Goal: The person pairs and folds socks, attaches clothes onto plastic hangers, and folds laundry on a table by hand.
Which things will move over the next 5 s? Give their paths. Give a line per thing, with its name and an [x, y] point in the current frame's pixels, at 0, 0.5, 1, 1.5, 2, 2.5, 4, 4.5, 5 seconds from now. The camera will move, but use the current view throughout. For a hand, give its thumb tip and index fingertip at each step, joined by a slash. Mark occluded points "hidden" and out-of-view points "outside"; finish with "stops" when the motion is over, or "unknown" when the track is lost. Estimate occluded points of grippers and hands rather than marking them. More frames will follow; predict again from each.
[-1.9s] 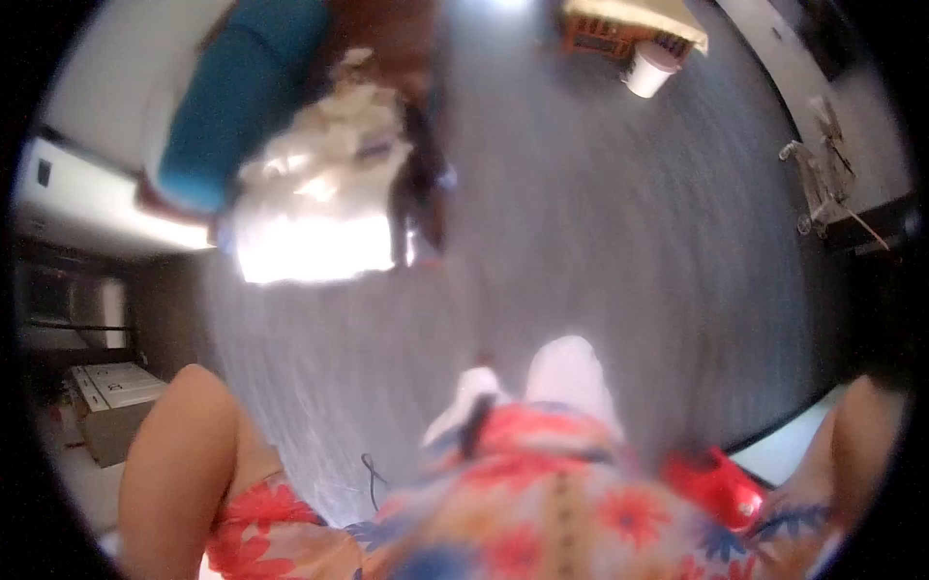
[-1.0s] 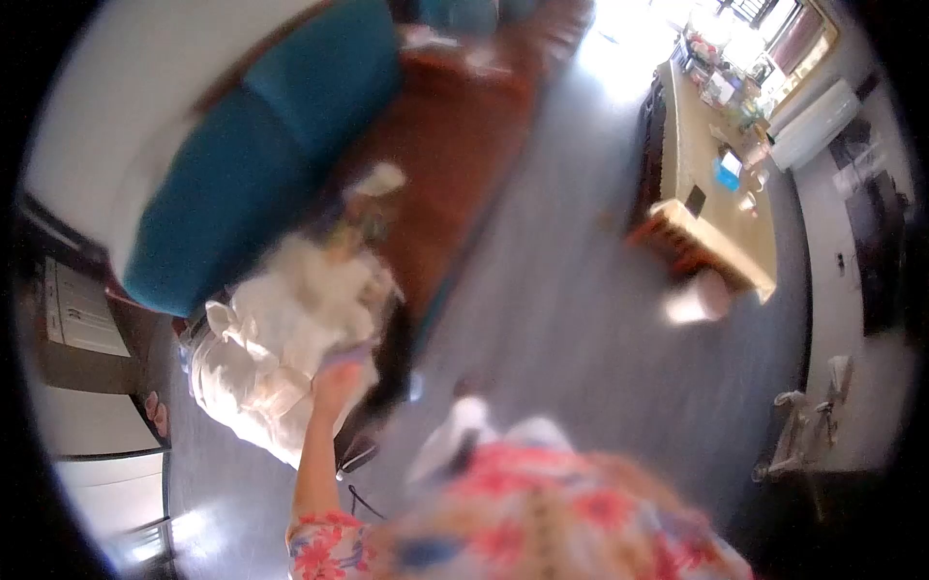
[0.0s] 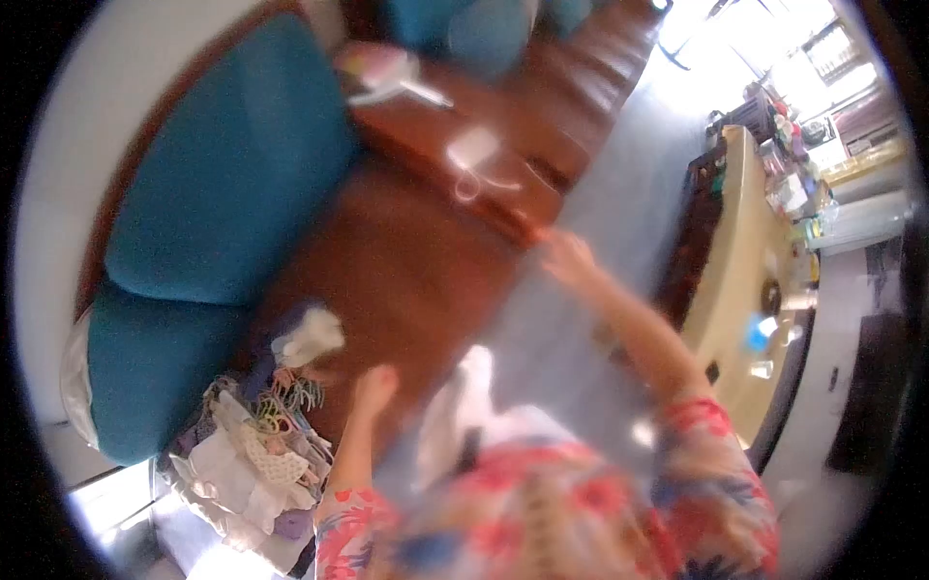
white charger with cable: [473, 148] [455, 168] [566, 266] [717, 347] [727, 340] hidden hidden hidden hidden
small white sock: hidden hidden hidden hidden hidden hidden [337, 286] [334, 293] [364, 295]
small white sock: hidden hidden hidden hidden hidden hidden [364, 332] [373, 309] [378, 299]
left hand: [395, 381]/[393, 374] [406, 373]/[405, 367] [450, 352]/[447, 348] [553, 359]/[547, 357] [568, 354]/[559, 356] [378, 373]/[368, 364] [369, 353]/[355, 347] [361, 327]/[360, 317] [376, 307]/[369, 298]
right hand: [544, 260]/[538, 233] [474, 158]/[473, 150] [591, 277]/[592, 269] [714, 337]/[714, 342] [728, 335]/[726, 336] [625, 372]/[625, 374] [366, 282]/[367, 269] [359, 291]/[357, 289] [364, 300]/[364, 294]

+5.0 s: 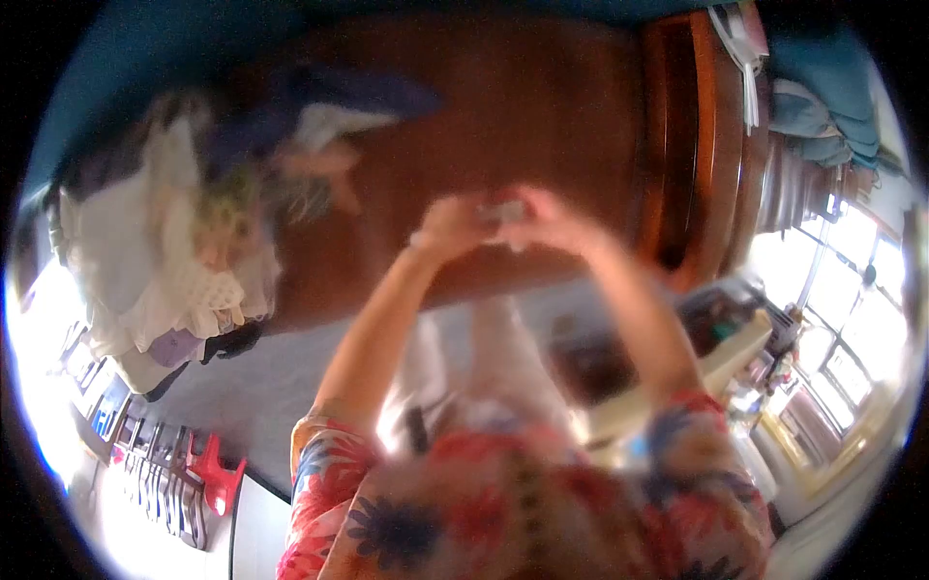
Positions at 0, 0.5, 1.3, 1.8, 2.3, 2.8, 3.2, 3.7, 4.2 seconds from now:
small white sock: [508, 216] [547, 151] [571, 130] stops
small white sock: [512, 229] [547, 158] hidden hidden hidden hidden hidden hidden hidden
light grey sock: [337, 123] [337, 123] [406, 149] [392, 164] [318, 160] [358, 170] [341, 201] stops
light grey sock: hidden hidden [370, 108] [370, 108] [370, 108] [383, 137] [451, 208] [444, 217] [459, 261]
peach sock: [328, 165] [328, 165] [436, 206] [414, 220] [334, 227] [330, 250] [326, 268] stops
left hand: [497, 231]/[492, 204] [407, 182]/[406, 175] [394, 166]/[392, 158] [384, 207]/[378, 181] [321, 218]/[315, 196] [343, 213]/[337, 182] [427, 218]/[432, 208] [447, 241]/[454, 233] [438, 255]/[441, 219]
right hand: [506, 227]/[498, 201] [587, 144]/[576, 127] [459, 260]/[460, 241] [448, 208]/[447, 198] [406, 130]/[410, 118] [423, 128]/[423, 131] [534, 139]/[537, 134] [482, 273]/[486, 251] [486, 273]/[478, 257]

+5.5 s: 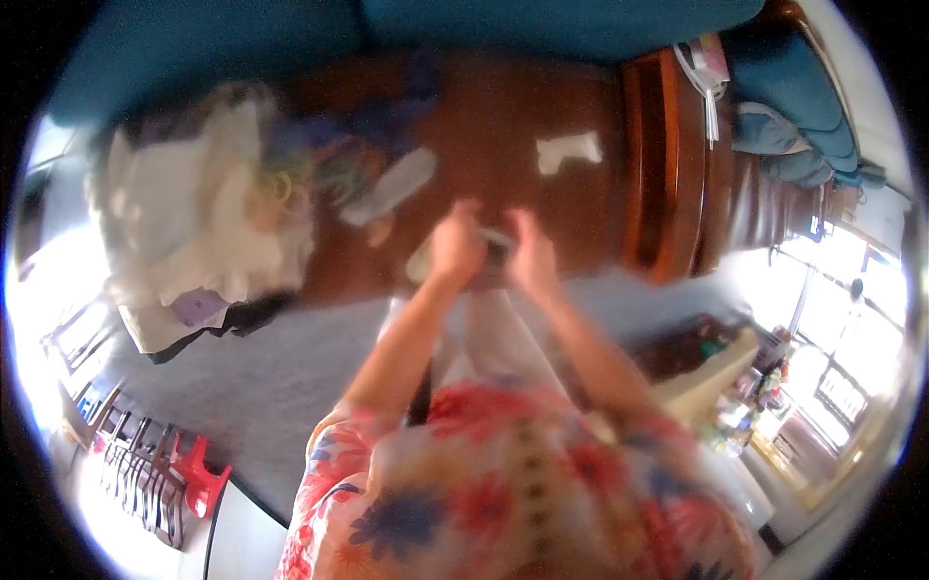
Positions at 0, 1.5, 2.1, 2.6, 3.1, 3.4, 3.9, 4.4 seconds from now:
light grey sock: [389, 187] [389, 187] [398, 178] [467, 196] [470, 217] [485, 220] [502, 239] [499, 245]
light grey sock: [495, 241] [508, 224] [534, 210] stops
left hand: [477, 234]/[477, 208] [437, 219]/[441, 216] [365, 207]/[355, 206] [467, 212]/[463, 195] [451, 208]/[457, 194] [470, 233]/[471, 208] [494, 249]/[494, 223] [485, 242]/[497, 208]
right hand: [513, 244]/[512, 212] [580, 210]/[580, 219] [527, 245]/[528, 233] [483, 220]/[479, 206] [479, 233]/[483, 232] [491, 233]/[495, 207] [511, 239]/[515, 215] [515, 246]/[505, 228]

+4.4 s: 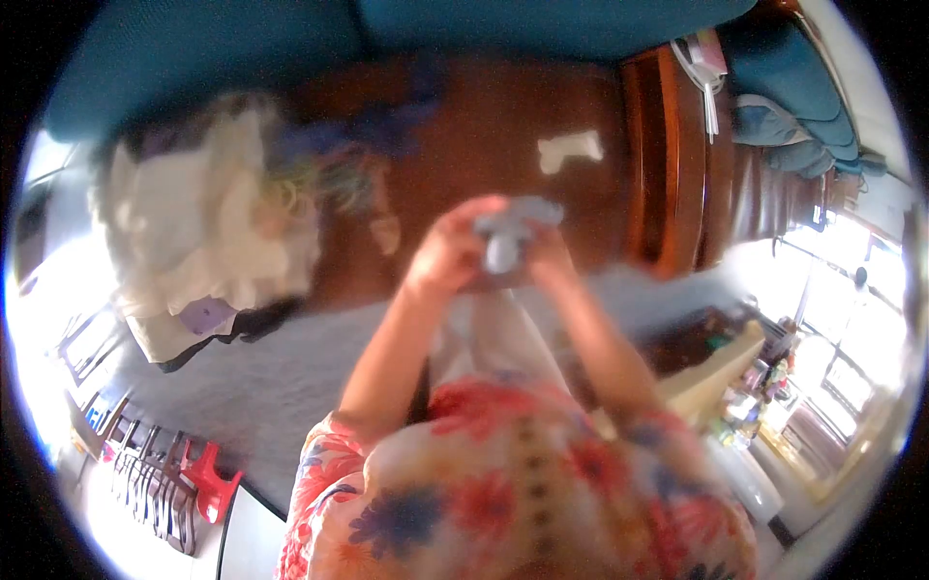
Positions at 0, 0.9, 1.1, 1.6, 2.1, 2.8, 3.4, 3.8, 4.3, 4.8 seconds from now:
light grey sock: [502, 244] [475, 242] [483, 251] [518, 231] [519, 222] [546, 224] [575, 138] [532, 120] stops
light grey sock: [537, 210] [537, 210] [537, 210] [537, 210] [544, 173] [615, 143] [595, 114] hidden hidden hidden
blue-purple underwear: [372, 125] [372, 125] [372, 125] [372, 125] [372, 125] [372, 125] [372, 125] [372, 125] [402, 104] [485, 160]
left hand: [489, 242]/[500, 208] [394, 203]/[407, 201] [401, 219]/[409, 219] [465, 235]/[461, 226] [473, 223]/[460, 213] [537, 233]/[544, 223] [547, 139]/[555, 130] [461, 157]/[473, 137] [423, 131]/[419, 116] [489, 182]/[489, 169]
right hand: [518, 244]/[507, 227] [557, 267]/[552, 265] [570, 264]/[565, 267] [573, 229]/[577, 228] [559, 210]/[565, 202] [536, 242]/[530, 217] [600, 145]/[608, 140] [595, 139]/[591, 127] [539, 219]/[536, 216] [520, 139]/[504, 140]

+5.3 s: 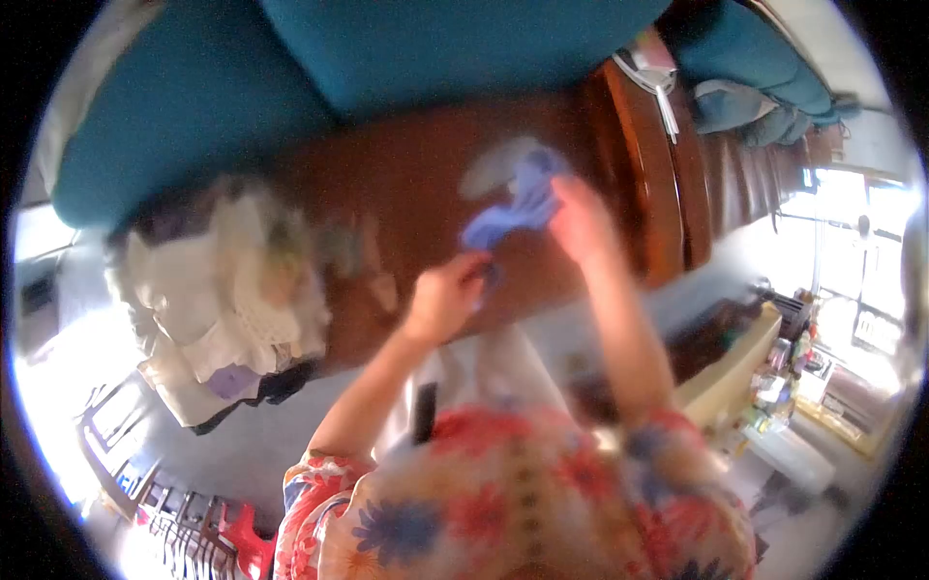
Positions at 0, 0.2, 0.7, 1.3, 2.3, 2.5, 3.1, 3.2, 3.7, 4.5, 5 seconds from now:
blue-purple underwear: [517, 212] [547, 239] [590, 260] [618, 246] [586, 257] [584, 254] [608, 286] [617, 290] [590, 222] [570, 211] [604, 239]
left hand: [478, 283]/[482, 258] [512, 277]/[523, 262] [580, 185]/[585, 175] [572, 192]/[570, 170] [562, 205]/[566, 197] [553, 203]/[551, 184] [572, 232]/[578, 211] [574, 231]/[580, 213] [537, 167]/[556, 153] [516, 170]/[542, 143] [552, 194]/[564, 182]
right hand: [551, 182]/[544, 174] [568, 208]/[562, 191] [619, 214]/[599, 198] [637, 199]/[609, 193] [605, 205]/[596, 192] [612, 211]/[604, 197] [606, 252]/[592, 227] [612, 256]/[602, 238] [605, 247]/[602, 235] [569, 279]/[574, 258] [582, 248]/[606, 234]

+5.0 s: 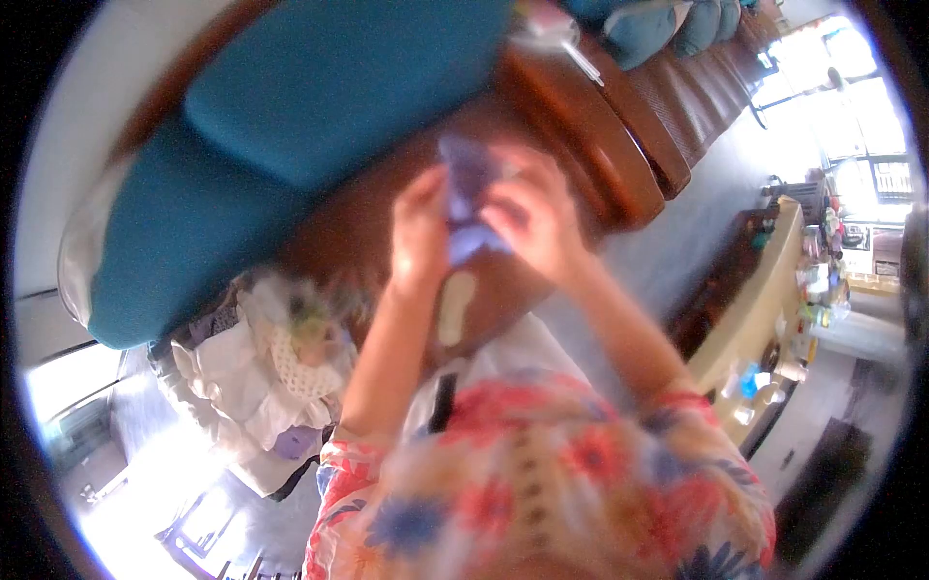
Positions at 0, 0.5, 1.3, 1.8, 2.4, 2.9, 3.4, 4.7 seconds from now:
blue-purple underwear: [470, 196] [489, 199] [495, 209] [504, 241] [505, 219] [514, 208] [498, 246] [499, 256]
left hand: [454, 183]/[463, 170] [476, 202]/[481, 187] [479, 208]/[485, 198] [448, 201]/[468, 202] [486, 219]/[484, 203] [494, 226]/[494, 205] [489, 224]/[507, 200] [507, 249]/[512, 234]
right hand: [490, 212]/[498, 192] [521, 175]/[511, 163] [516, 204]/[511, 189] [543, 220]/[536, 214] [546, 200]/[532, 167] [526, 198]/[526, 191] [535, 215]/[527, 195] [527, 238]/[524, 219]

